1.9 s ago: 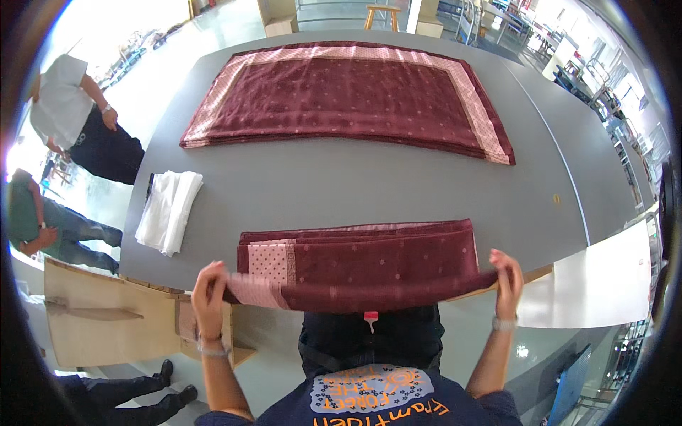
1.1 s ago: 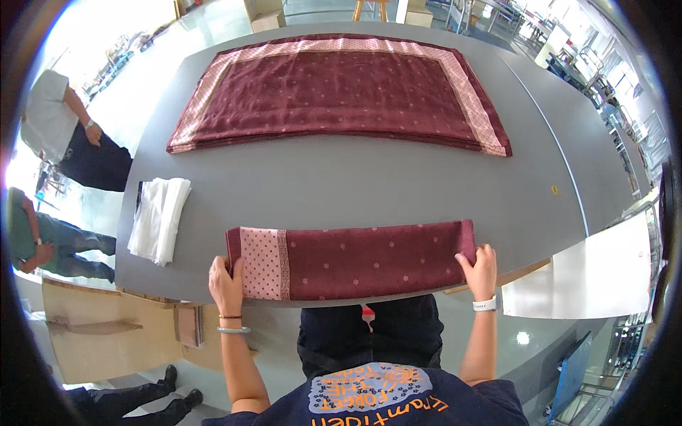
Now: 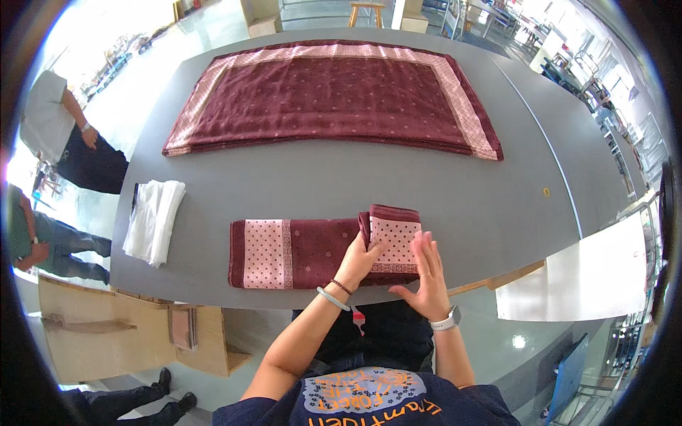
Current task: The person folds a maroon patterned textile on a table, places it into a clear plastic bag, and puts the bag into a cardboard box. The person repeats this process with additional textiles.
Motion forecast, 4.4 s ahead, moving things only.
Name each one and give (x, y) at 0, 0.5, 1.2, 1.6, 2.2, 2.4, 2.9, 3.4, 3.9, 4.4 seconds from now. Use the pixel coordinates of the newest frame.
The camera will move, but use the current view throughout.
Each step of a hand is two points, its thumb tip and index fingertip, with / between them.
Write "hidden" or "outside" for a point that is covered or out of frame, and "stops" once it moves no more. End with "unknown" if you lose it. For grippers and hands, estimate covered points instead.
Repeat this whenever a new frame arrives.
maroon scarf with pink dotted border: (330, 251) (328, 253) (326, 252) (334, 249) (376, 248) (377, 247) (378, 245) (377, 251) stops
left hand: (384, 242)/(382, 229) (376, 240)/(371, 228) (246, 256)/(226, 253) (272, 250)/(249, 215) (361, 282)/(364, 247) (348, 277)/(358, 258) (344, 268)/(353, 246) (354, 297)/(355, 266) (340, 250)/(335, 219) (169, 228)/(166, 228)
right hand: (392, 280)/(408, 240) (422, 274)/(416, 241) (364, 264)/(367, 229) (361, 268)/(361, 235) (412, 247)/(425, 222) (417, 245)/(417, 232) (418, 243)/(418, 229) (418, 248)/(422, 228) (387, 255)/(401, 221) (391, 252)/(403, 222)

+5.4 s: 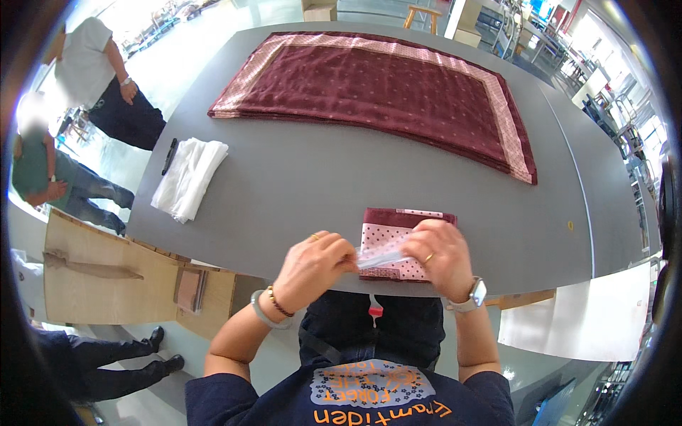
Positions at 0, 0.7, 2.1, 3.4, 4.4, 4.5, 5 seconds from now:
maroon scarf with pink dotted border: (405, 243) (405, 243) (412, 265) (394, 223) (387, 220) stops
clear plastic bag: (382, 253) (383, 231) (398, 206) (394, 214) (390, 216) stops
left hand: (359, 269)/(347, 258) (315, 242)/(325, 242) (374, 251)/(384, 233) (370, 285)/(377, 256) (366, 285)/(371, 258) (369, 288)/(368, 261) (371, 278)/(364, 264)
right hand: (408, 256)/(406, 247) (439, 225)/(446, 206) (394, 264)/(384, 245) (377, 238)/(381, 211) (394, 211)/(413, 188) (386, 211)/(406, 183) (381, 208)/(391, 188)

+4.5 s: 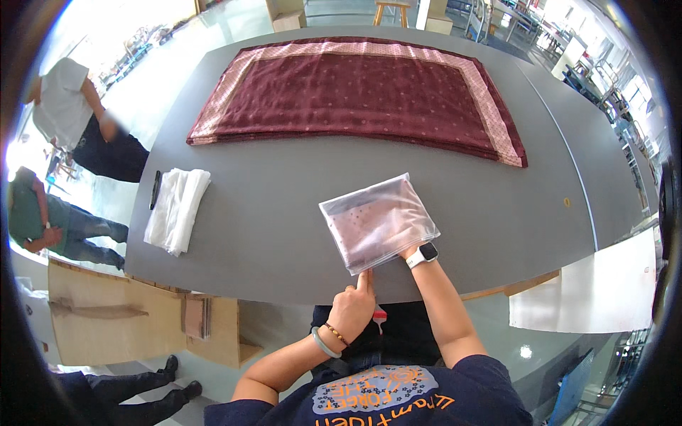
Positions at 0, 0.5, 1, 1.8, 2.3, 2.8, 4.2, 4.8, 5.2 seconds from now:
maroon scarf with pink dotted border: (378, 226) (376, 223) (389, 235) (378, 230) (374, 227) (377, 228) (379, 247) (382, 243) (303, 299)
clear plastic bag: (378, 223) (378, 221) (389, 233) (380, 228) (376, 224) (380, 226) (380, 243) (385, 239) (305, 296)
left hand: (370, 297)/(365, 270) (370, 287)/(361, 274) (406, 228)/(409, 199) (413, 271)/(427, 244) (422, 269)/(423, 256) (400, 270)/(402, 261) (383, 248)/(378, 219) (320, 246)/(305, 227) (315, 316)/(324, 308)
right hand: (378, 217)/(394, 186) (373, 214)/(380, 192) (381, 255)/(395, 222) (438, 258)/(434, 247) (432, 256)/(433, 253) (435, 257)/(437, 255) (390, 246)/(386, 216) (419, 230)/(442, 198) (319, 317)/(307, 284)

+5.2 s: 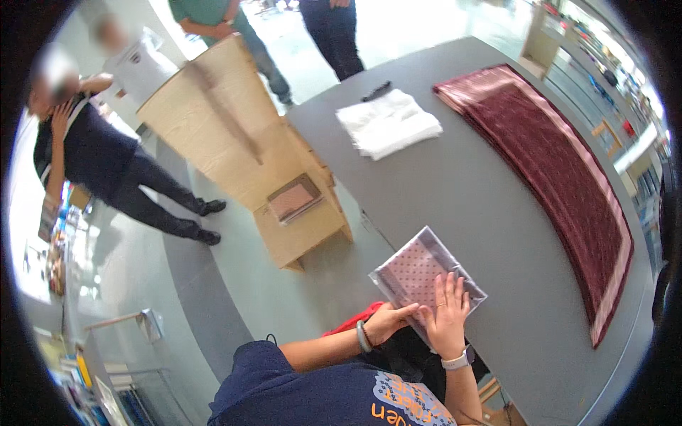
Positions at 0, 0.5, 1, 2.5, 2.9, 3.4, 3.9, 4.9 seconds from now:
maroon scarf with pink dotted border: (426, 285) (287, 202) (295, 208) stops
clear plastic bag: (427, 284) (287, 201) (296, 209) (300, 205) stops
maroon scarf with pink dotted border: (559, 176) (559, 176) (559, 176) (545, 177) (542, 171) (530, 203) (501, 234) (580, 156)
left hand: (415, 304)/(422, 305) (277, 217)/(277, 206) (306, 226)/(299, 211) (426, 90)/(421, 89) (426, 67)/(426, 63) (301, 89)/(306, 80) (359, 110)/(359, 105) unknown
right hand: (420, 308)/(439, 278) (411, 258)/(425, 231) (409, 264)/(423, 235) (396, 249)/(407, 224) (400, 247)/(414, 223) (581, 292)/(576, 285) (596, 351)/(597, 345) (581, 347)/(591, 333)

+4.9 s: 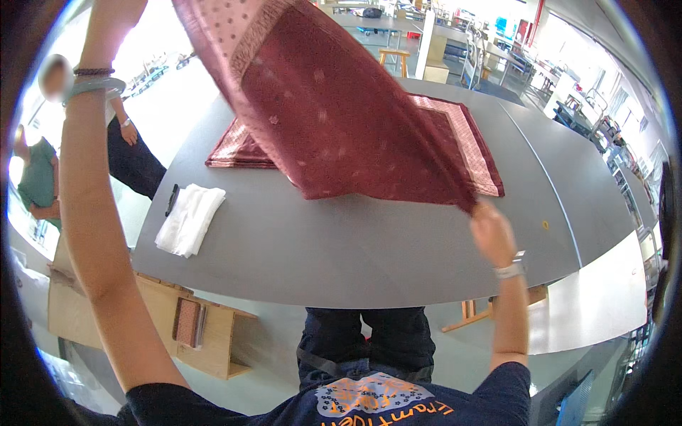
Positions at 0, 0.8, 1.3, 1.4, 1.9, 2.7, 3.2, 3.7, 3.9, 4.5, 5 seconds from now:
maroon scarf with pink dotted border: (330, 106) (382, 119) (354, 165) (358, 202) (354, 268) (352, 252) (352, 248) (353, 245) (351, 241) (359, 268) (359, 265)
left hand: outside (229, 15)/(231, 12) (163, 201)/(169, 197) (187, 259)/(192, 258) (227, 348)/(228, 344) (253, 205)/(252, 205) (257, 196)/(256, 196) (259, 194)/(254, 189) (256, 242)/(252, 236) (244, 292)/(245, 289) (267, 224)/(264, 218)
right hand: (475, 219)/(472, 202) (540, 51)/(535, 45) (562, 210)/(560, 207) (538, 258)/(535, 257) (483, 344)/(482, 340) (446, 208)/(448, 206) (444, 199)/(446, 200) (441, 197)/(447, 190) (457, 241)/(460, 226) (483, 289)/(480, 290) (456, 240)/(460, 237)

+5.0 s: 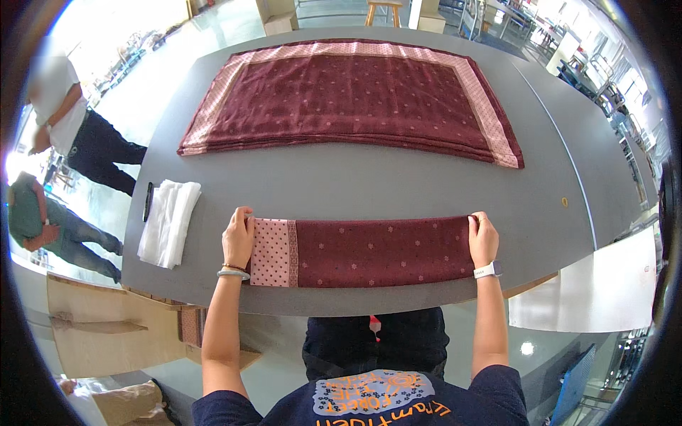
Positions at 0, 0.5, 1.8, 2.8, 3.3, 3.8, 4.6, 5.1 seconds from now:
maroon scarf with pink dotted border: (362, 252) (360, 252) (333, 253) (330, 251) (385, 246) stops
left hand: (252, 217)/(247, 211) (426, 269)/(430, 238) (383, 257)/(363, 223) (248, 252)/(230, 224) (410, 290)/(407, 241) (342, 278)/(352, 259) (359, 259)/(353, 226) (180, 235)/(171, 229)
right hand: (470, 217)/(473, 214) (469, 255)/(486, 255) (428, 272)/(419, 241) (359, 265)/(359, 232) (421, 243)/(437, 215) (420, 241)/(419, 227) (417, 246)/(421, 224) (394, 253)/(401, 224)

